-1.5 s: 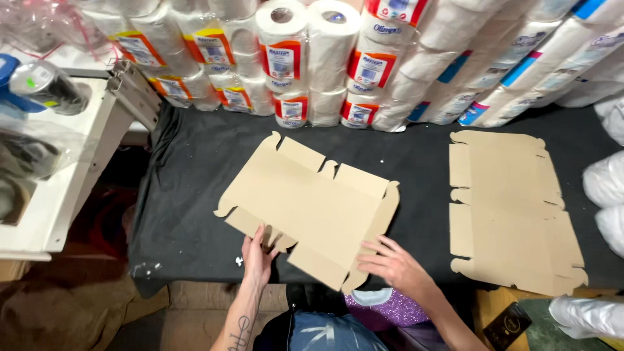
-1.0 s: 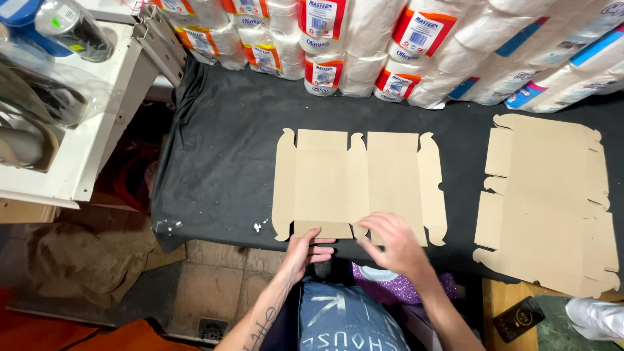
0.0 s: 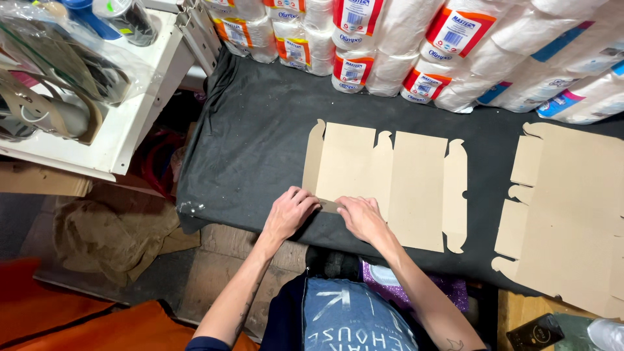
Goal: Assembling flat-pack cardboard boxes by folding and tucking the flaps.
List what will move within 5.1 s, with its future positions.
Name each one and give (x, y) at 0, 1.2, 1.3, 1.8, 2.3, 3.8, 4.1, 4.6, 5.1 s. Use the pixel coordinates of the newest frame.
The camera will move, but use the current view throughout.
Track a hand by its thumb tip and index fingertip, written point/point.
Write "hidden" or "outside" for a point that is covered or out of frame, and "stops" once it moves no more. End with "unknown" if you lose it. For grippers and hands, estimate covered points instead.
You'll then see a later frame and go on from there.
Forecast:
brown cardboard flat-pack box: (384, 187) (384, 186) (385, 186) (386, 185) (388, 184) (385, 183) (383, 178) (359, 160) (334, 167)
left hand: (317, 204)/(315, 204) (319, 206)/(315, 206) (320, 208)/(314, 206) (320, 209)/(318, 209) (325, 212)/(324, 215) (356, 209)/(353, 211) (355, 210)/(355, 212) (324, 245)/(342, 227) (319, 242)/(329, 234)
right hand: (340, 210)/(336, 207) (335, 216)/(332, 213) (336, 216)/(332, 212) (336, 214)/(335, 213) (339, 218)/(337, 210) (362, 216)/(361, 198) (365, 217)/(364, 196) (375, 212)/(370, 218) (364, 219)/(355, 207)

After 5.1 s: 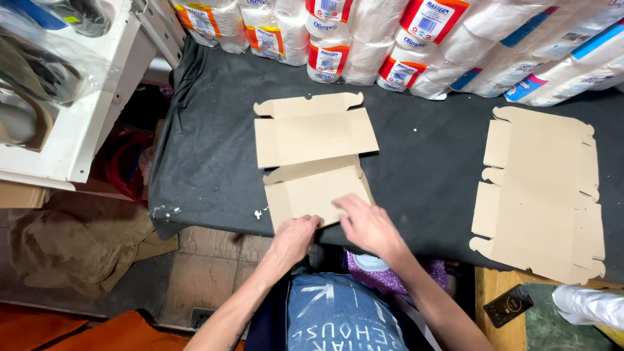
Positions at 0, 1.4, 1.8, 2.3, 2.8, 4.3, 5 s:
left hand: (303, 236)/(312, 227) (312, 217)/(312, 209) (330, 197)/(316, 197) (342, 194)/(317, 193) (348, 205)/(341, 213) (308, 203)/(303, 204) (314, 201)/(311, 200)
right hand: (348, 210)/(337, 199) (362, 237)/(368, 230) (370, 229)/(376, 228) (369, 232)/(366, 235) (364, 219)/(367, 218) (328, 206)/(331, 210) (329, 207)/(329, 207)

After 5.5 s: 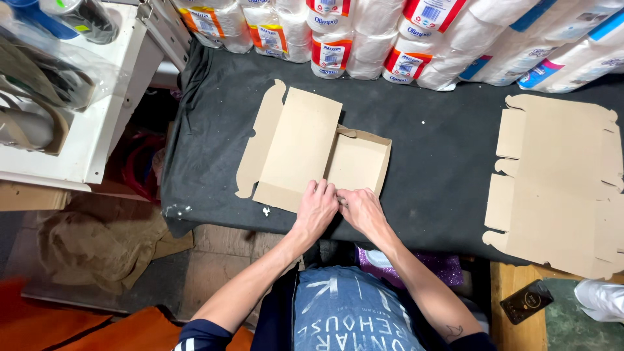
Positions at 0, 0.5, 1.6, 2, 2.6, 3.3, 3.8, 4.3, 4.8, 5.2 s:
brown cardboard flat-pack box: (320, 154) (329, 167) (308, 162) (306, 162) (310, 162) (311, 169) (336, 173) (345, 161) stops
left hand: (330, 198)/(329, 198) (291, 228)/(300, 204) (275, 213)/(273, 214) (271, 212)/(270, 214) (284, 210)/(282, 213) (288, 247)/(282, 220) (353, 229)/(347, 229) (345, 217)/(347, 210) (360, 199)/(354, 201) (363, 199)/(359, 209)
right hand: (338, 207)/(339, 204) (366, 201)/(362, 202) (303, 208)/(289, 202) (298, 209)/(287, 202) (300, 210)/(287, 195) (351, 204)/(353, 207) (357, 233)/(352, 223) (376, 226)/(377, 220) (378, 212)/(377, 211) (381, 209)/(381, 207)

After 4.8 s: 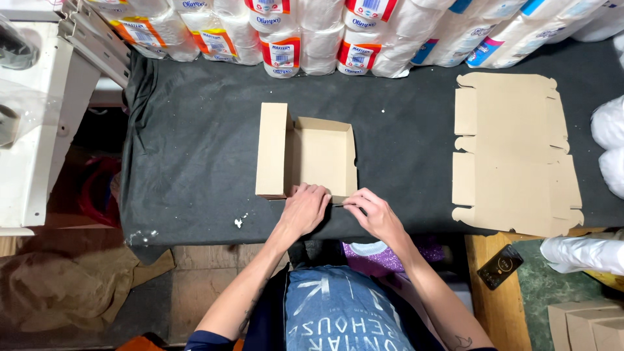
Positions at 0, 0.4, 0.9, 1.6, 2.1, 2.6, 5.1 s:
brown cardboard flat-pack box: (306, 156) (308, 157) (306, 157) (296, 158) (292, 148) (279, 150) outside
left hand: (328, 197)/(323, 199) (330, 197)/(328, 207) (329, 200)/(325, 203) (287, 195)/(266, 171) (299, 189)/(292, 171) (289, 184)/(291, 164) unknown
right hand: (346, 208)/(346, 207) (350, 203)/(349, 202) (340, 204)/(335, 194) (331, 206)/(327, 203) (305, 198)/(303, 181) (291, 196)/(296, 173) (525, 234)/(521, 239)

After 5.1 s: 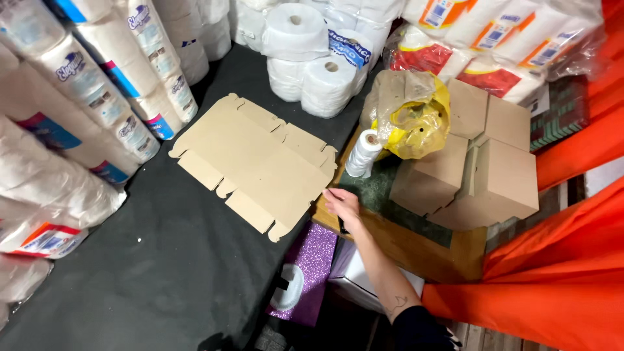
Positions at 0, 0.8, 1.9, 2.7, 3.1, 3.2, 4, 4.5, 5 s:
brown cardboard flat-pack box: (255, 164) (247, 169) outside outside outside outside outside outside (116, 345)
right hand: (326, 188)/(331, 189) (290, 174)/(296, 176) (212, 294)/(215, 315) outside outside outside outside outside outside/(159, 346)

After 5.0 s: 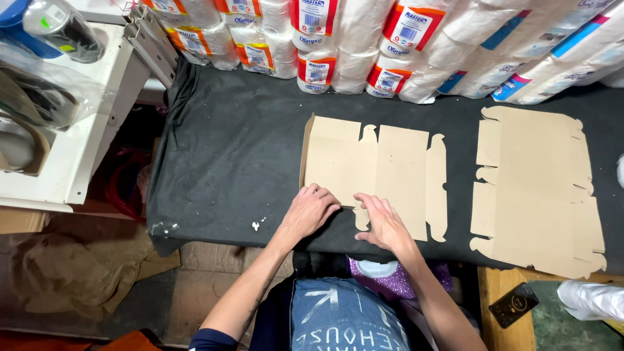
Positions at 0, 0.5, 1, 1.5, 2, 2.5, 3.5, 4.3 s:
brown cardboard flat-pack box: (373, 175) (372, 175) (370, 168) (370, 173) (367, 165) (365, 171) (296, 166) (297, 163)
left hand: (337, 207)/(334, 203) (339, 199)/(336, 207) (334, 197)/(335, 203) (335, 197)/(335, 202) (336, 198)/(334, 203) (325, 211)/(326, 209) (312, 270)/(319, 237) (324, 241)/(325, 229)
right hand: (357, 239)/(356, 198) (368, 213)/(363, 212) (354, 206)/(353, 189) (358, 205)/(357, 188) (347, 204)/(344, 185) (345, 222)/(342, 211) (364, 192)/(380, 171) (354, 245)/(359, 241)

